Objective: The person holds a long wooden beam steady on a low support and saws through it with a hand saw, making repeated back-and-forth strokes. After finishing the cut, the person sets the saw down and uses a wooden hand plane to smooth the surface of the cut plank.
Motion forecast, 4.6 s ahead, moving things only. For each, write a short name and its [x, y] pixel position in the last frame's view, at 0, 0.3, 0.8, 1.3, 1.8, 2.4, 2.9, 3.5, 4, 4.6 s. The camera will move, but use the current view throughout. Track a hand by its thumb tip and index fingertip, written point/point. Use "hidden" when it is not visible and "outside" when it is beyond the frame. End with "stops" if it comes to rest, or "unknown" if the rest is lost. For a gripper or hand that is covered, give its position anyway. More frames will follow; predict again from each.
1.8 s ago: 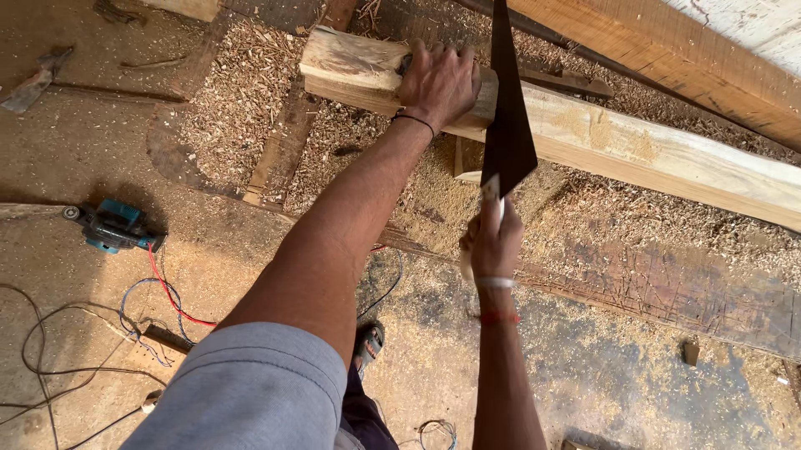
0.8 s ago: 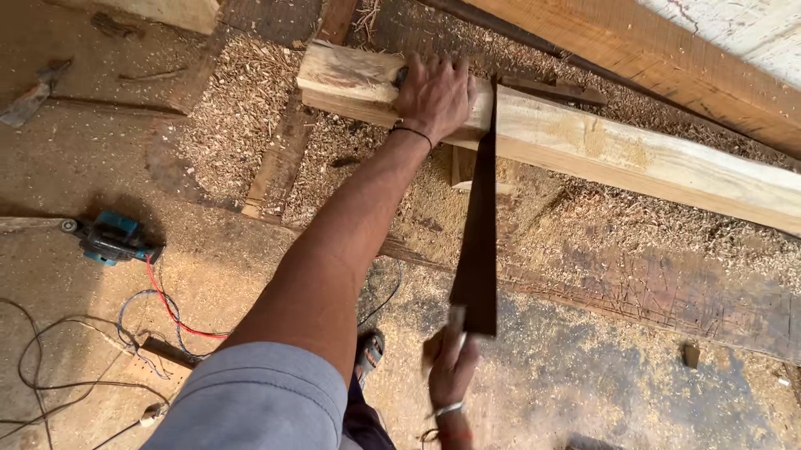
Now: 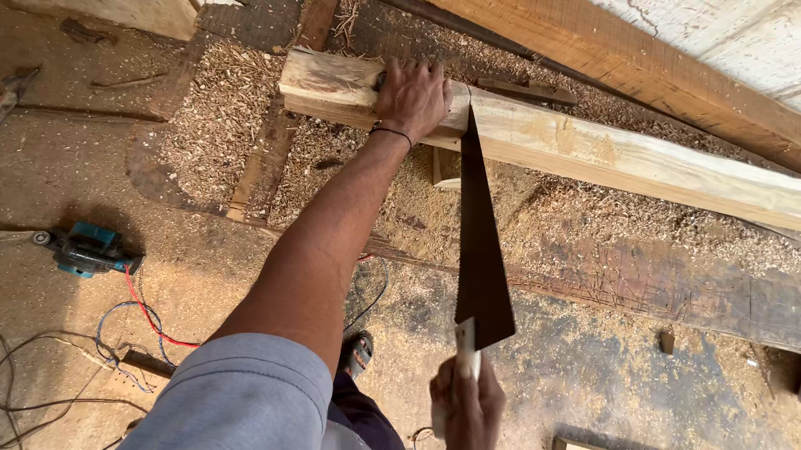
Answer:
hand saw with dark blade and white handle: [482, 256] [484, 135] [492, 195] [496, 255] [483, 273] [471, 278] [455, 262] [450, 257] [456, 211] [494, 249]
left hand: [448, 83]/[434, 68] [447, 83]/[435, 71] [452, 79]/[440, 60] [456, 77]/[445, 43] [454, 82]/[438, 66] [456, 81]/[442, 56] [450, 84]/[435, 65] stops
right hand: [465, 369]/[448, 367] [476, 199]/[455, 201] [487, 277]/[464, 294] [488, 343]/[463, 332] [469, 350]/[445, 340] [454, 354]/[434, 360] [433, 328]/[426, 308] [427, 320]/[412, 329] [441, 276]/[426, 260] [489, 347]/[466, 358]

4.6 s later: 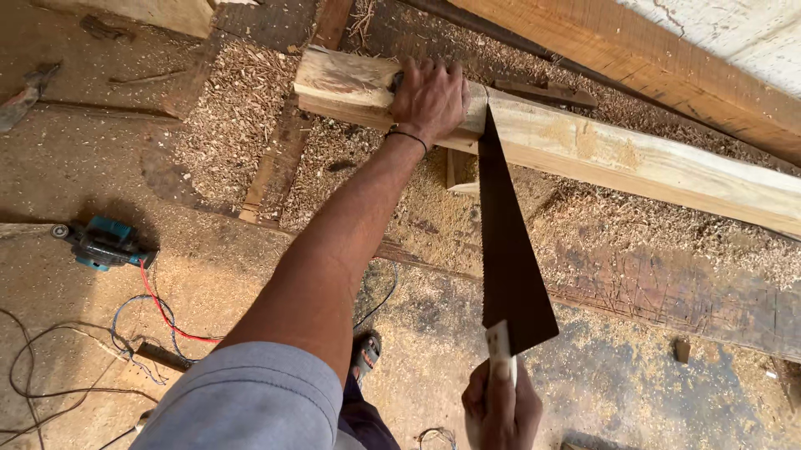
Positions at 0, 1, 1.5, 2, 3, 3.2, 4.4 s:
hand saw with dark blade and white handle: [508, 256] [502, 231] [502, 162] [504, 120] [499, 269] [497, 137] [466, 278]
left hand: [467, 87]/[449, 67] [469, 80]/[454, 51] [466, 75]/[453, 73] [458, 85]/[448, 76] [469, 82]/[453, 62] [462, 80]/[449, 65] [460, 86]/[453, 60]
right hand: [501, 356]/[476, 367] [489, 326]/[469, 321] [484, 242]/[487, 214] [489, 187]/[478, 200] [481, 357]/[471, 342] [481, 214]/[464, 220] [449, 354]/[442, 338]

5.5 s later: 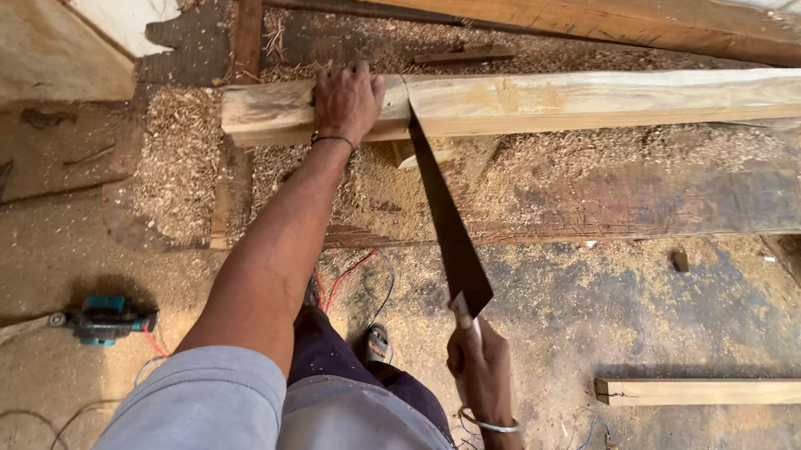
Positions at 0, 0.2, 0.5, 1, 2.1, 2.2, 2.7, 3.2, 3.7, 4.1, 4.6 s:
hand saw with dark blade and white handle: [454, 238] [468, 231] [427, 106] [453, 157] [474, 202] [443, 131] [463, 198] [469, 253] [452, 249] [434, 143] [431, 120]
left hand: [377, 76]/[360, 65] [389, 74]/[360, 60] [391, 67]/[361, 54] [395, 63]/[365, 37] [396, 63]/[374, 53] [393, 63]/[375, 63] [394, 69]/[370, 52] [395, 65]/[370, 42] [390, 62]/[372, 58] [385, 64]/[373, 72] [384, 65]/[366, 58]
right hand: [466, 314]/[449, 328] [493, 326]/[474, 310] [437, 163]/[426, 182] [467, 228]/[451, 232] [493, 280]/[481, 311] [456, 190]/[454, 227] [475, 278]/[461, 286] [470, 332]/[454, 344] [453, 320]/[445, 343] [438, 220]/[429, 219] [435, 199]/[434, 191]

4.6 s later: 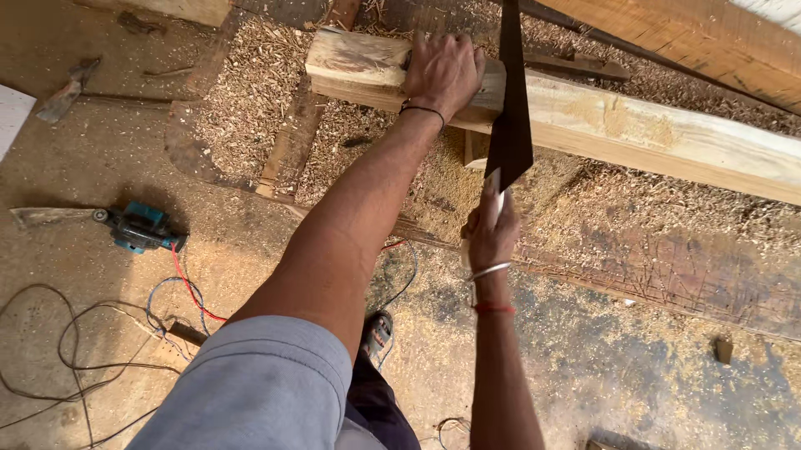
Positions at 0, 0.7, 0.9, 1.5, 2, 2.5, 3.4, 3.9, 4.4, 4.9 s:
hand saw with dark blade and white handle: [512, 125] [519, 241] [522, 95] [522, 99] [521, 106] [518, 173] [501, 201] [511, 130] [518, 117] [485, 253]
left hand: [479, 54]/[462, 43] [482, 54]/[460, 56] stops
right hand: [491, 210]/[490, 201] [509, 332]/[498, 309] [513, 179]/[494, 199] [510, 181]/[491, 203] [510, 185]/[488, 209] [509, 254]/[487, 263] [475, 282]/[472, 273] [489, 221]/[471, 227] [500, 201]/[483, 220] [466, 320]/[444, 339]

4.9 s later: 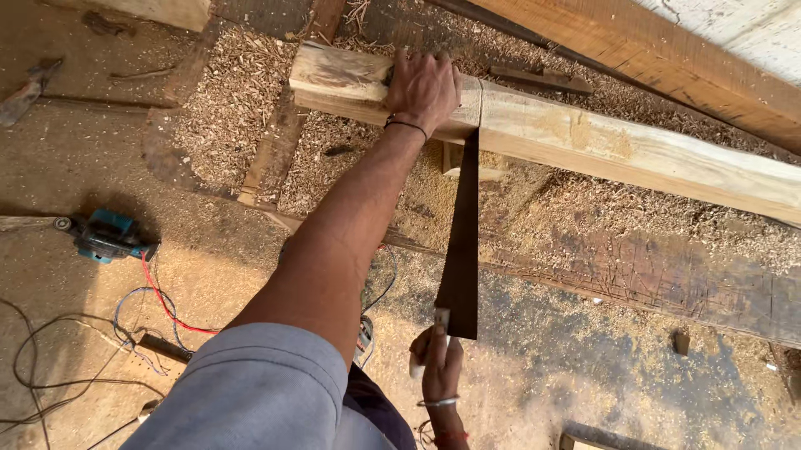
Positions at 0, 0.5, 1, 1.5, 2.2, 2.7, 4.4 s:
hand saw with dark blade and white handle: [463, 256] [496, 110] [497, 132] [500, 206] [495, 127] [488, 195] [499, 102]
left hand: [459, 72]/[443, 58] [457, 66]/[443, 74] [459, 65]/[445, 65] stops
right hand: [446, 322]/[425, 340] [489, 179]/[473, 203] [493, 198]/[466, 218] [495, 284]/[467, 286] [489, 200]/[465, 221] [475, 275]/[457, 285] [487, 184]/[472, 176]

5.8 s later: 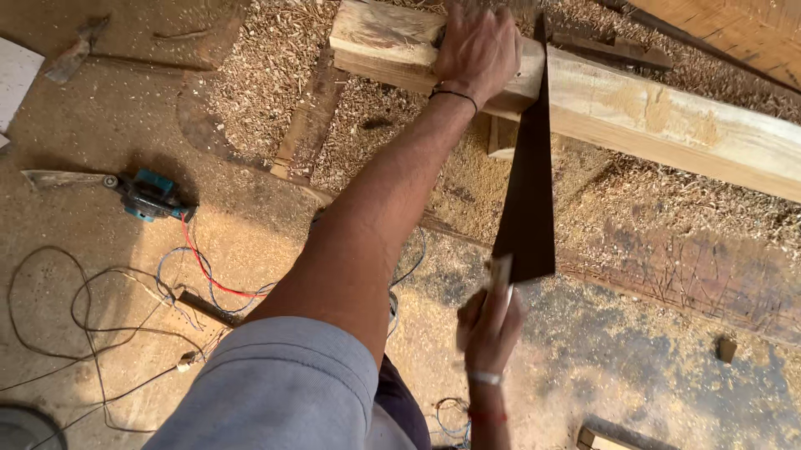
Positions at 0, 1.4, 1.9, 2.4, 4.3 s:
hand saw with dark blade and white handle: [529, 194] [559, 94] [561, 83] [556, 139] [551, 89]
right hand: [497, 277]/[497, 254] [540, 181]/[503, 187] [543, 167]/[509, 180] [540, 223]/[519, 199] [522, 182]/[504, 176]

